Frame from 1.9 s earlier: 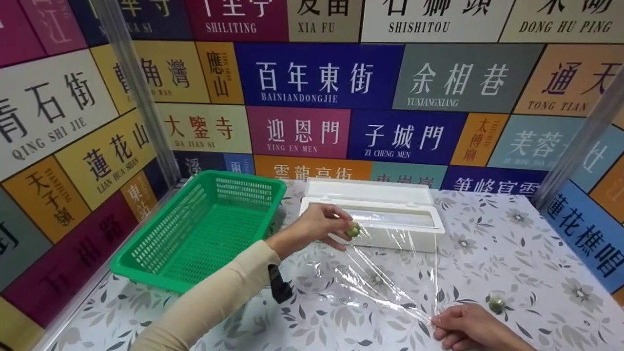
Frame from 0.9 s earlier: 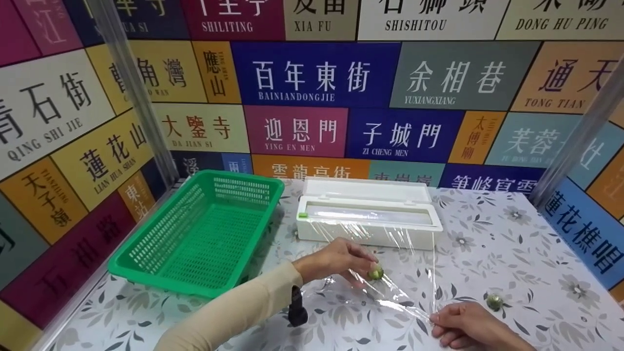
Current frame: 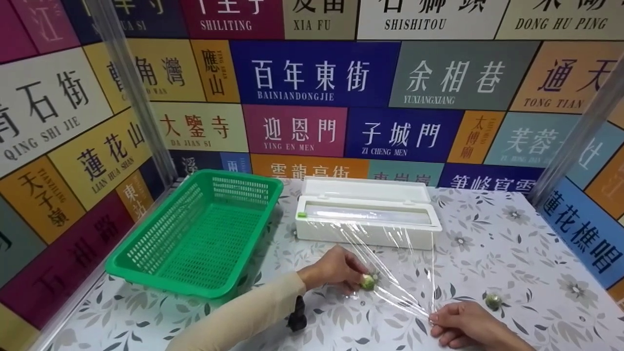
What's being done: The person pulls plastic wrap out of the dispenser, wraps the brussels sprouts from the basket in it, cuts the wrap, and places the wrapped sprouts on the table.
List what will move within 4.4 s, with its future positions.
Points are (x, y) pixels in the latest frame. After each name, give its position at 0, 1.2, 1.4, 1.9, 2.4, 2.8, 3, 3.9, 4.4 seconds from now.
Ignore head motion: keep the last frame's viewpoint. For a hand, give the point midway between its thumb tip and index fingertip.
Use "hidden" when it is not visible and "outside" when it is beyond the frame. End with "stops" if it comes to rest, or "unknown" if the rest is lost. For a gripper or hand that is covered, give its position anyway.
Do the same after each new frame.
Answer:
sheet of clear plastic wrap: (382, 271) (369, 273) (369, 273) (368, 271) (368, 269) (368, 265) (368, 265) (366, 264) (364, 261)
left hand: (370, 274) (317, 287) (316, 286) (319, 288) (318, 278) (319, 267) (319, 264) (360, 248) (361, 258)
right hand: (434, 314) (430, 307) (426, 306) (427, 303) (427, 294) (429, 283) (427, 282) (389, 260) (374, 264)

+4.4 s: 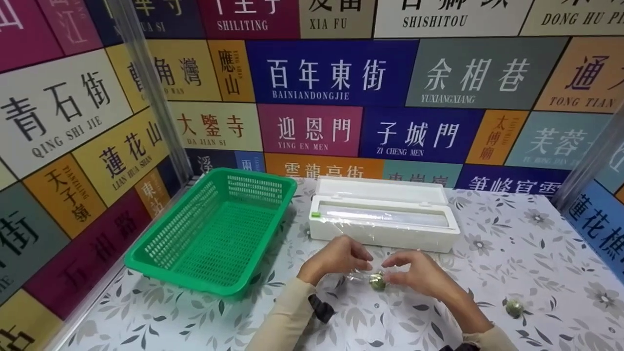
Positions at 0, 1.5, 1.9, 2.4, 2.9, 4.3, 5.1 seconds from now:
brussels sprout: (377, 282) (377, 277) (378, 273) (376, 268) (376, 265) (374, 251) (373, 249)
sheet of clear plastic wrap: (378, 263) (380, 259) (380, 258) (382, 254) (380, 251) (378, 246) (372, 250)
left hand: (375, 260) (379, 271) (379, 265) (376, 264) (375, 260) (375, 249) (339, 220)
right hand: (389, 267) (389, 272) (388, 271) (389, 266) (387, 261) (387, 251) (386, 248)

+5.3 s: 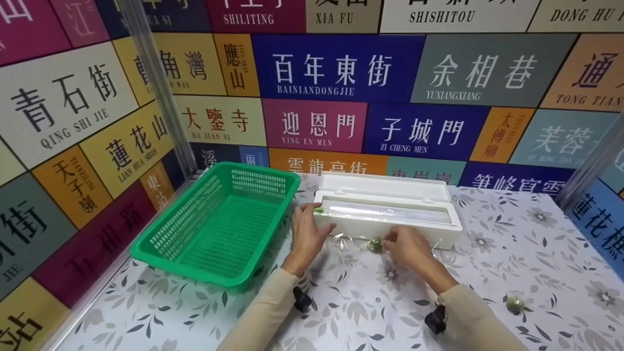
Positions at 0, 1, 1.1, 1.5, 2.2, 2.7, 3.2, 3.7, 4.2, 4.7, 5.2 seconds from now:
green slide cutter of the wrap dispenser: (318, 210) (318, 210) (318, 210) (316, 209) (321, 210) (325, 210) (339, 212) (345, 213) (364, 214) (370, 214) (370, 215)
right hand: (389, 238) (337, 206) (334, 205) (327, 203) (330, 206) (333, 207) (347, 209) (354, 210) (372, 212) stops

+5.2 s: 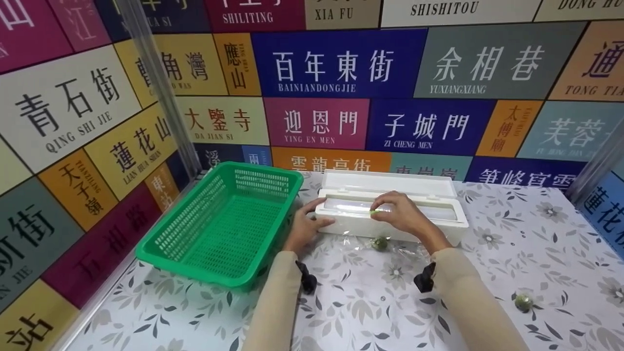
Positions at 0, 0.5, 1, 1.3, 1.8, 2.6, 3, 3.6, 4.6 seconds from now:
green slide cutter of the wrap dispenser: (373, 213) (380, 213) (433, 219) (453, 221) (460, 222) stops
left hand: (335, 204) (335, 204) (335, 204) (334, 204) (335, 204) (329, 211) (332, 216) (336, 215) (335, 207)
right hand: (378, 210) (385, 210) (437, 215) (458, 216) (463, 214) (478, 214) (464, 226) (451, 231) (456, 231)

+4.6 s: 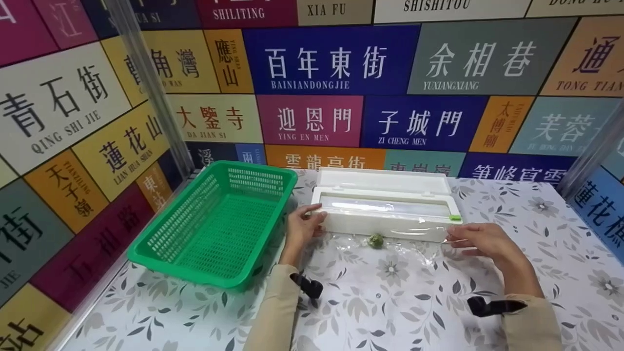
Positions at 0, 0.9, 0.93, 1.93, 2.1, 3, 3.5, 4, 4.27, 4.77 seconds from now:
left hand: (329, 205) (329, 210) (329, 210) (329, 219) (331, 225) (328, 242) (340, 223) (367, 226) (378, 230) (381, 239)
right hand: (450, 227) (451, 219) (451, 219) (456, 238) (456, 244) (449, 248) (451, 218) (408, 228) (395, 231) (389, 241)

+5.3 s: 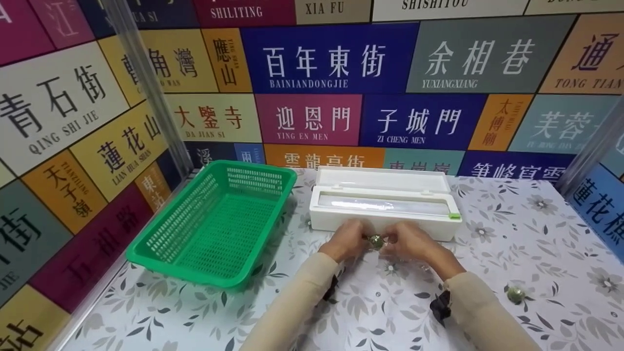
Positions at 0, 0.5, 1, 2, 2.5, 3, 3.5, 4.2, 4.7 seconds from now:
brussels sprout: (375, 242) (373, 247) (382, 245) (378, 244) (375, 245) (378, 250) (382, 252) (381, 258) (382, 259)
left hand: (377, 238) (375, 245) (389, 264) (381, 233) (380, 235) (384, 245) (389, 251) stops

